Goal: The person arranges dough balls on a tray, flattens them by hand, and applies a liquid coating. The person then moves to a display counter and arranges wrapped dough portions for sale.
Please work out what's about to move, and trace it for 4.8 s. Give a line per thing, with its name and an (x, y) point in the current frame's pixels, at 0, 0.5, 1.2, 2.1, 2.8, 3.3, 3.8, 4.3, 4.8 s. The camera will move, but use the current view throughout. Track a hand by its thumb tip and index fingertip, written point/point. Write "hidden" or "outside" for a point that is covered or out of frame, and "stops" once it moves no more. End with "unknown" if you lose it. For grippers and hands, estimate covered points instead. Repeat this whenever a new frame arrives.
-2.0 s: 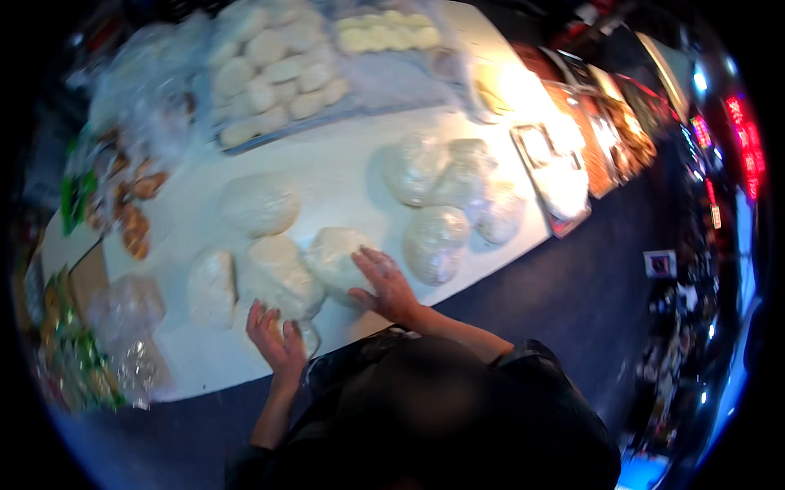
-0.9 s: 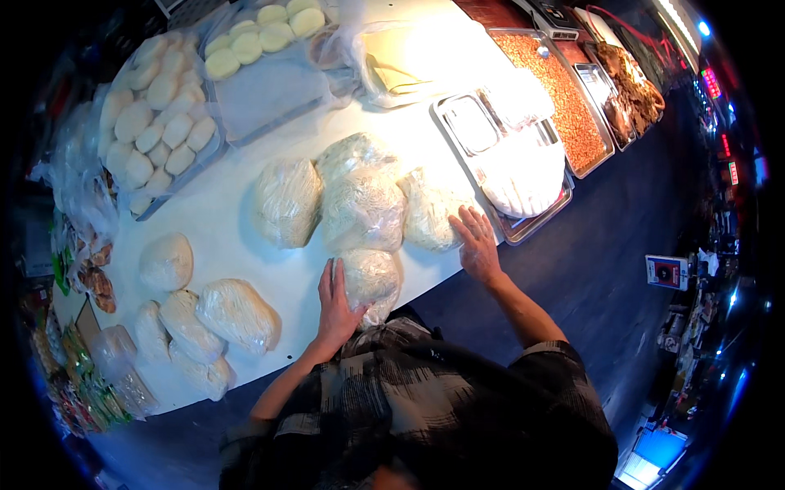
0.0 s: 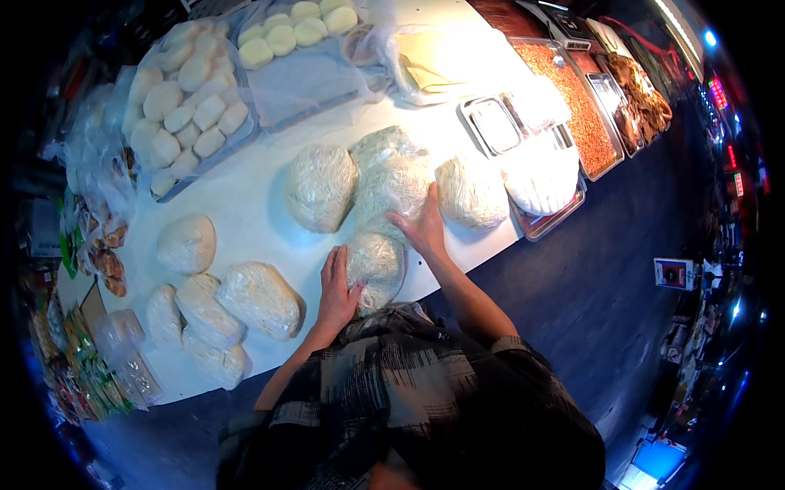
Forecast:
round knotted bag of noodle dough: (374, 268) (356, 268) (372, 248) stops
round bag of thin noodle dough: (395, 196) (421, 238) (428, 231) stops
large bag of wide noodle dough: (384, 147) (384, 147) (388, 164) (469, 200) stops
plump oval bag of noodle dough: (320, 187) (320, 187) (320, 187) (320, 187) (322, 190) (326, 189) (376, 150) (383, 155) (385, 155)
left hand: (361, 283)/(342, 248) (346, 277)/(323, 249) (365, 258)/(339, 231) (379, 258)/(350, 230) (312, 203)/(278, 191) (320, 184)/(299, 184) (374, 166)/(354, 156) (332, 270)/(321, 249) (272, 311)/(257, 311)
right hand: (396, 215)/(435, 183) (432, 238)/(446, 212) (392, 153)/(419, 130) (488, 216)/(497, 215) (440, 258)/(446, 241) (336, 189)/(352, 170) (368, 160)/(384, 134) (381, 166)/(392, 136) (286, 292)/(288, 270)

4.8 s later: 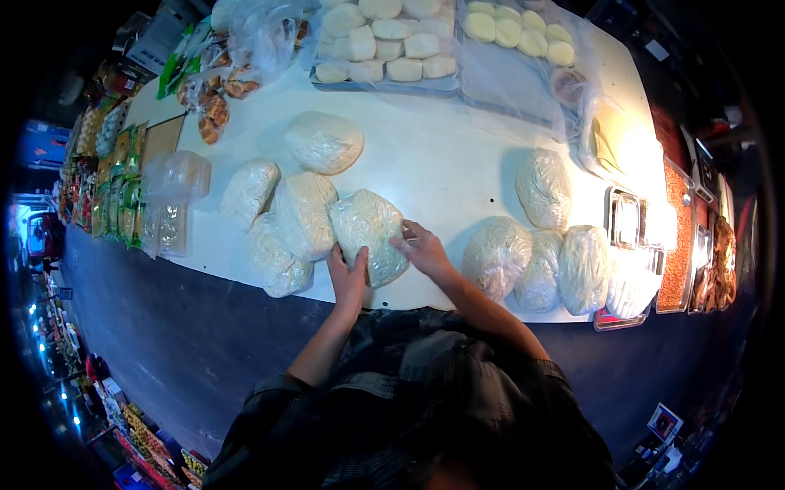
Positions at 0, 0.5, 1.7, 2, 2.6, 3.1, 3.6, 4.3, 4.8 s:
large oblong bag of noodle dough: (368, 235) (421, 245) (440, 247) (441, 247) (440, 250) (437, 250) (417, 237) stops
round knotted bag of noodle dough: (497, 257) (497, 257) (498, 256) (500, 256) (498, 256) (491, 254) (476, 210) stops
left hand: (366, 251)/(346, 242) (408, 263)/(388, 234) (437, 265)/(413, 229) (438, 265)/(415, 230) (432, 266)/(413, 231) (423, 266)/(405, 230) (401, 255)/(380, 229) (402, 256)/(380, 232) (413, 257)/(386, 232)
right hand: (395, 244)/(404, 225) (434, 281)/(442, 266) (509, 270)/(500, 265) (510, 270)/(503, 264) (490, 287)/(498, 269) (491, 265)/(492, 263) (486, 249)/(505, 234) (582, 282)/(598, 285) (590, 286)/(581, 282)

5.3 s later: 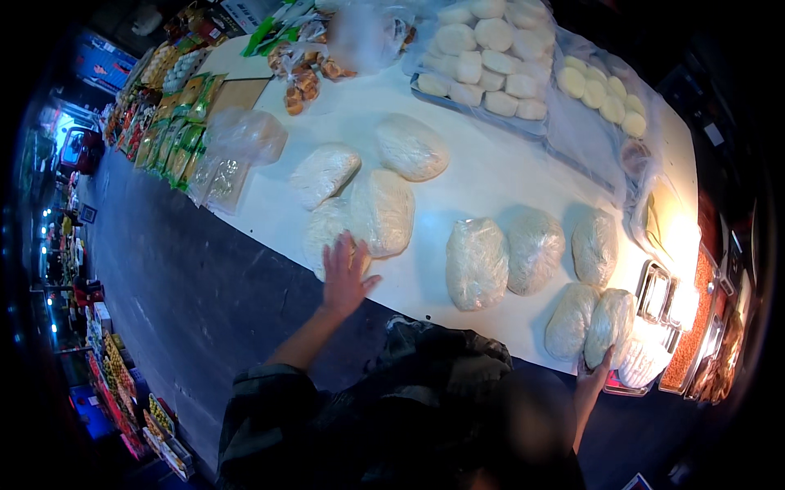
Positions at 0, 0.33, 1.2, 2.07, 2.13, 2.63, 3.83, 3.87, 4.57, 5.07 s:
large oblong bag of noodle dough: (477, 263) (477, 263) (477, 263) (477, 263) (477, 263) (477, 263) (477, 263) (477, 263) (449, 239) (447, 242)
round knotted bag of noodle dough: (535, 250) (535, 250) (535, 252) (511, 231) (511, 231) (512, 230) (513, 230) (514, 229) (540, 226) (540, 226)
round bag of thin noodle dough: (570, 321) (570, 321) (570, 321) (570, 321) (570, 321) hidden (574, 317) (573, 315) (574, 276) (573, 278)
large bag of wide noodle dough: (610, 327) (610, 329) (608, 329) (606, 330) (608, 330) (577, 328) (511, 310) stops
small oblong bag of noodle dough: (334, 236) (323, 214) stops
left hand: (382, 279)/(368, 244) (343, 251)/(333, 204) (516, 295)/(544, 274) (482, 269)/(513, 248) (483, 268)/(514, 248) (467, 243)/(471, 214) (487, 251)/(493, 208) (491, 249)/(498, 207) (483, 276)/(486, 245) (468, 280)/(474, 252)
right hand: (615, 347)/(607, 345) (616, 348)/(607, 346) (607, 347)/(602, 348) (607, 350)/(602, 349) (607, 350)/(603, 350) (577, 359)/(585, 347) (546, 345)/(585, 338) (545, 343)/(585, 336) (556, 308)/(589, 294) (554, 306)/(587, 294)

